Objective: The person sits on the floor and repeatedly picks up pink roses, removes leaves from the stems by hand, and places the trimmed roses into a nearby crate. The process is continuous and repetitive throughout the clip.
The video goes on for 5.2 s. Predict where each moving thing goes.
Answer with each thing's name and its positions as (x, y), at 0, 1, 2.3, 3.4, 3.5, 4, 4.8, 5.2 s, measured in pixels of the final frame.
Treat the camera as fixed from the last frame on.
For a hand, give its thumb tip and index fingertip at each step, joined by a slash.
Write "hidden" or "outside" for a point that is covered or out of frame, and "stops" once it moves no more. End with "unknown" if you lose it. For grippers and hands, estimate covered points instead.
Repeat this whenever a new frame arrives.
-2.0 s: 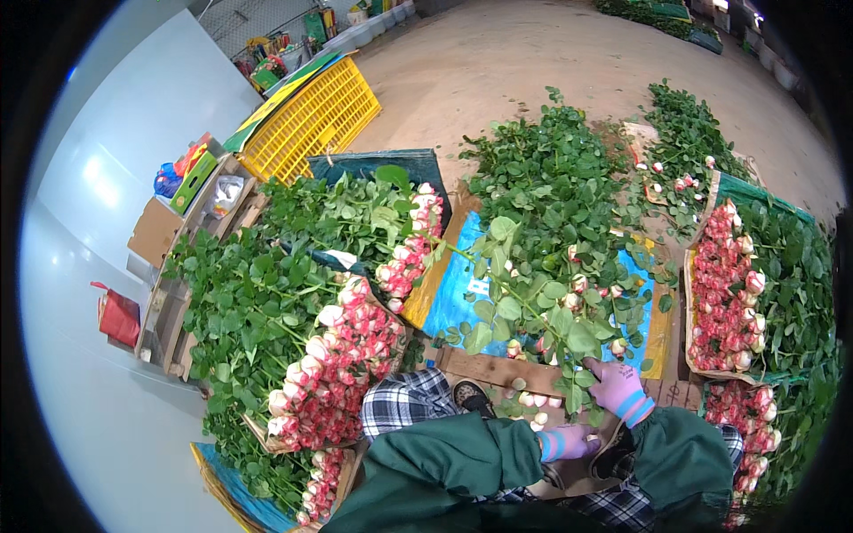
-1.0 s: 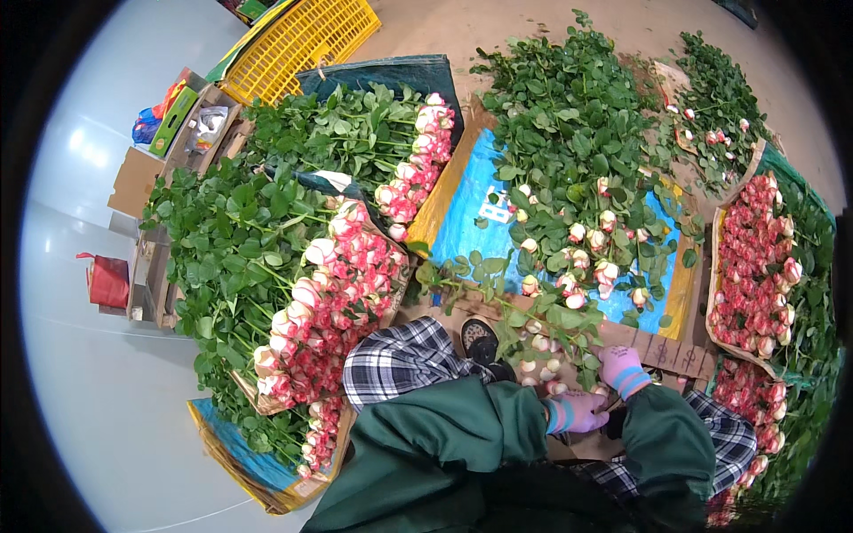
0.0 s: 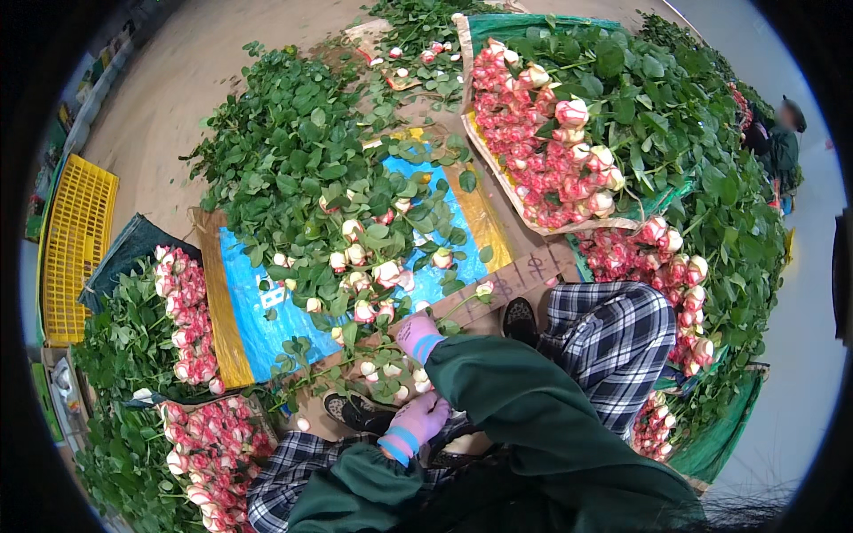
pink rose with leafy stem: (367, 353) (141, 520) hidden hidden hidden hidden hidden hidden
large pink and cream rose with leafy stem: hidden hidden hidden (306, 176) (283, 122) (312, 212) (324, 198) (223, 180)
small pink rose with leafy stem: hidden hidden hidden (280, 101) (277, 75) hidden hidden hidden
left hand: (442, 404)/(442, 401) (199, 507)/(211, 493) (322, 212)/(306, 224) (288, 228)/(295, 218) (310, 237)/(315, 227) (301, 283)/(282, 283) (386, 254)/(387, 246) (195, 239)/(213, 222)
right hand: (409, 339)/(407, 337) outside/(185, 530) (437, 354)/(426, 316) (425, 346)/(424, 326) (425, 348)/(421, 326) (438, 367)/(431, 344) (465, 356)/(445, 336) (443, 362)/(446, 354)

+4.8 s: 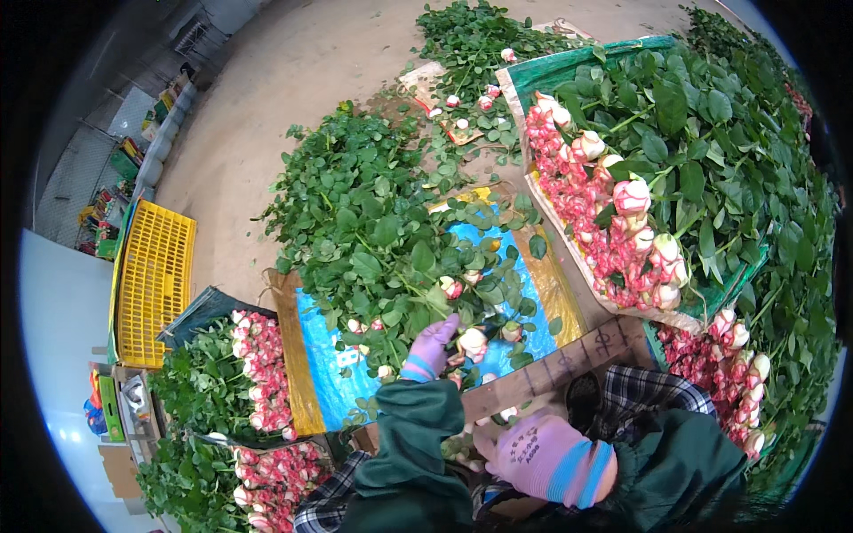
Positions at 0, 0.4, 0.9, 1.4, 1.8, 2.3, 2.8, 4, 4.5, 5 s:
large pink and cream rose with leafy stem: (397, 273) (283, 299) (373, 399) (362, 390) (348, 388) (355, 375) (314, 366) (336, 299) (391, 362) (436, 392)
left hand: (457, 334)/(459, 323) (262, 362)/(277, 348) (435, 485)/(462, 480) (417, 475)/(456, 469) (409, 495)/(451, 470) (424, 476)/(447, 481) (369, 517)/(414, 483) (535, 472)/(536, 454) (534, 475)/(531, 459) (532, 484)/(526, 472)
right hand: (509, 456)/(494, 435) (489, 456)/(495, 447) (403, 394)/(414, 409) (362, 425)/(377, 427) (348, 411)/(364, 429) (357, 403)/(375, 406) (380, 420)/(350, 386) (439, 422)/(434, 417) (575, 367)/(558, 348) (603, 365)/(582, 349)

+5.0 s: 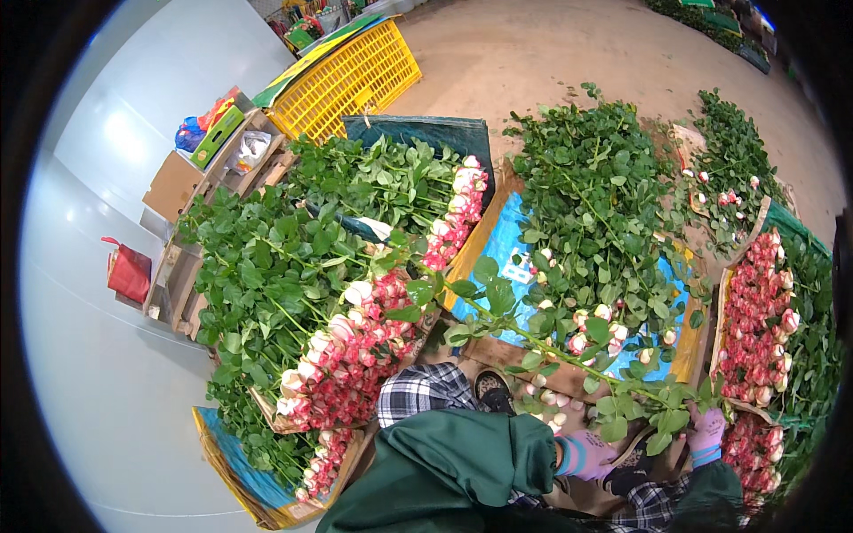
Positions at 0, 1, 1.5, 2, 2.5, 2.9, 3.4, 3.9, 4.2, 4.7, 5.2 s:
large pink and cream rose with leafy stem: (560, 354) (574, 403) (592, 402) (809, 302) (815, 343) (828, 347) stops
pink rose with leafy stem: hidden hidden hidden hidden hidden (611, 257) (611, 257) (650, 244) (683, 265) (659, 302) (637, 306)
left hand: (608, 470)/(603, 460) (601, 483)/(603, 470) (585, 475)/(585, 464) (581, 474)/(585, 461) (591, 458)/(591, 452) (750, 504)/(789, 462) (579, 333)/(562, 318) (549, 333)/(541, 333) (560, 308)/(550, 310) (633, 372)/(651, 336) (638, 415)/(672, 377)
right hand: (686, 426)/(690, 401) (655, 436)/(655, 439) (650, 427)/(649, 422) (799, 352)/(800, 333) (827, 332)/(823, 332) (798, 283)/(801, 276) (635, 320)/(655, 303) (667, 282)/(662, 283) (695, 326)/(680, 314) (683, 325)/(658, 313) (655, 328)/(632, 324)

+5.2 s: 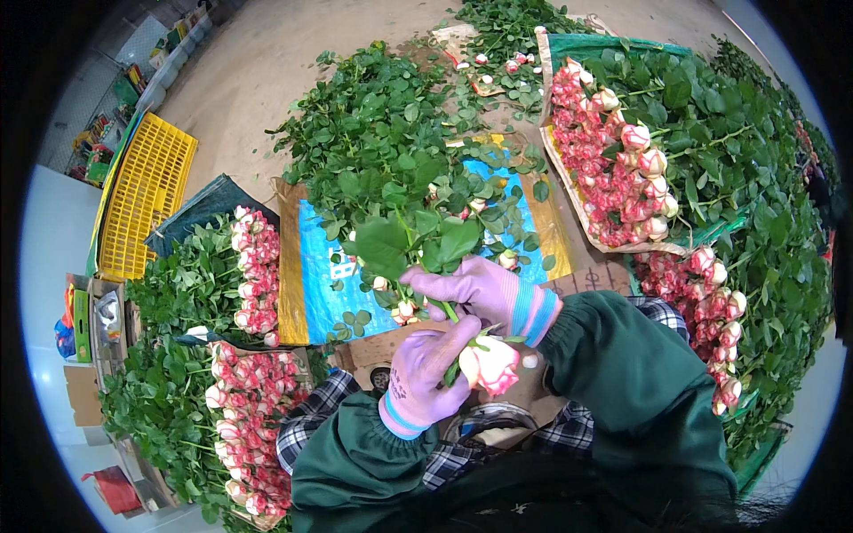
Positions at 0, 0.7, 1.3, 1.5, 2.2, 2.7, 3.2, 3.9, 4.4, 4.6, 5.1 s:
pink rose with leafy stem: (416, 253) (418, 210) (463, 211) (433, 165) (411, 296) (448, 348) (451, 346) (446, 341) (285, 207) (199, 181) (201, 289)
left hand: (471, 368)/(475, 316) (456, 324)/(387, 272) (541, 397)/(577, 367) (523, 398)/(542, 362) (532, 398)/(547, 359) (522, 403)/(543, 367) (514, 404)/(536, 370) (507, 408)/(513, 380) (491, 318)/(480, 306) (343, 225)/(346, 217) (244, 282)/(249, 292)
right hand: (418, 281)/(403, 285) (416, 245)/(381, 251) (481, 259)/(461, 256) (510, 280)/(512, 274) (568, 294)/(559, 284) (541, 315)/(534, 314) (521, 333)/(522, 335) (518, 326)/(518, 326) (355, 295)/(334, 267) (246, 240)/(224, 176) (450, 300)/(440, 261)

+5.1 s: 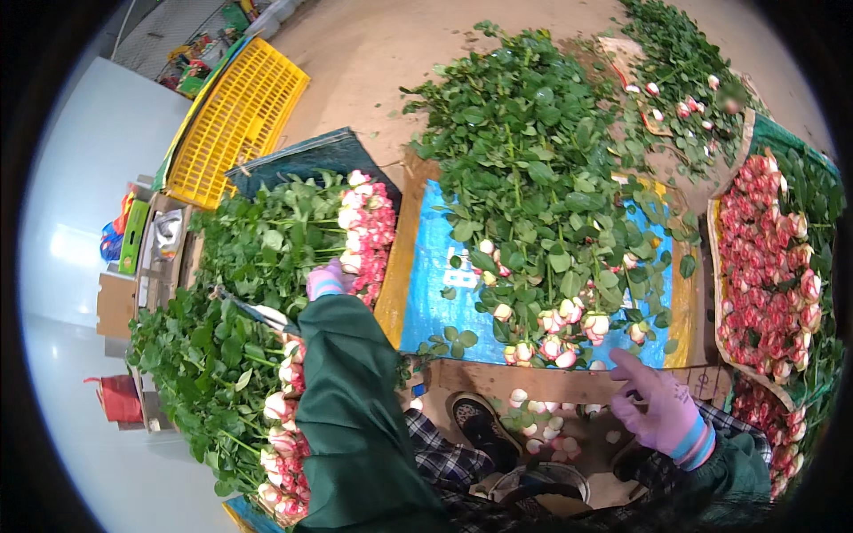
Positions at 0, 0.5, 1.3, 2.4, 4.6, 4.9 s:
pink rose with leafy stem: (280, 253) (296, 215) hidden hidden hidden hidden
pink and cream rose with leafy stem: hidden hidden (510, 216) (621, 319) (548, 292) (553, 354)
left hand: (336, 257)/(338, 269) (388, 239)/(369, 242) (493, 372)/(513, 371) (612, 460)/(625, 437) (619, 480)/(608, 473) (618, 484)/(608, 477)
right hand: (615, 405)/(618, 354) (626, 424)/(630, 378) (620, 440)/(619, 395) (645, 377)/(610, 394) (684, 398)/(683, 379) (690, 404)/(683, 390)

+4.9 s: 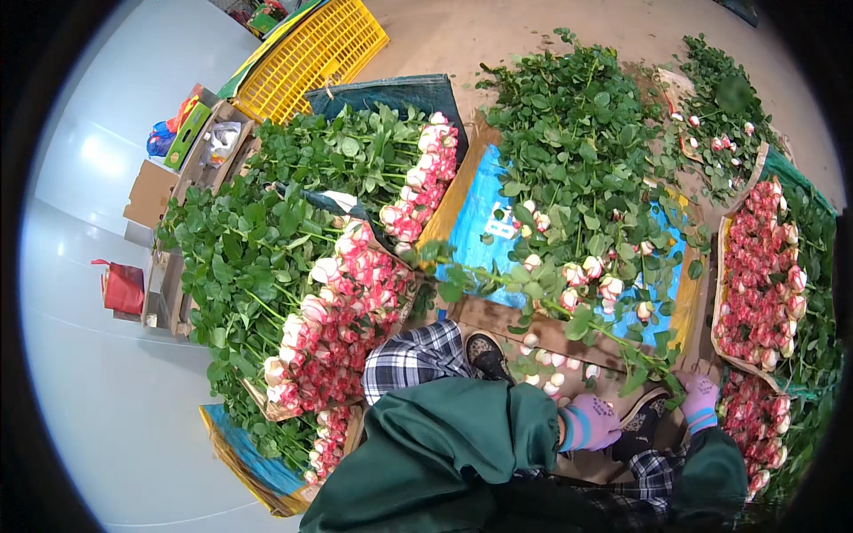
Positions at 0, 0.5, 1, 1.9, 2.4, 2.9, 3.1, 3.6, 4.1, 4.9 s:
pink and cream rose with leafy stem: (566, 317) (576, 356) (605, 349) (836, 254) (831, 244) stops
pink and white rose with leafy stem: hidden hidden hidden hidden (596, 192) (592, 190) (586, 109) (635, 203) (673, 223) (685, 235)
left hand: (611, 437)/(602, 431) (592, 442)/(596, 435) (590, 448)/(569, 442) (598, 422)/(591, 419) (581, 259)/(560, 252) (592, 238)/(570, 234) (550, 136)/(564, 145) (610, 278)/(620, 285) (650, 323)/(654, 330) (657, 311)/(658, 334)
right hand: (681, 391)/(677, 375) (653, 396)/(652, 398) (652, 374)/(650, 372) (836, 228)/(831, 233) (826, 228)/(828, 223) (689, 334)/(690, 320) (678, 334)/(679, 317) (650, 314)/(646, 306) (665, 261)/(631, 273) (677, 259)/(642, 246)

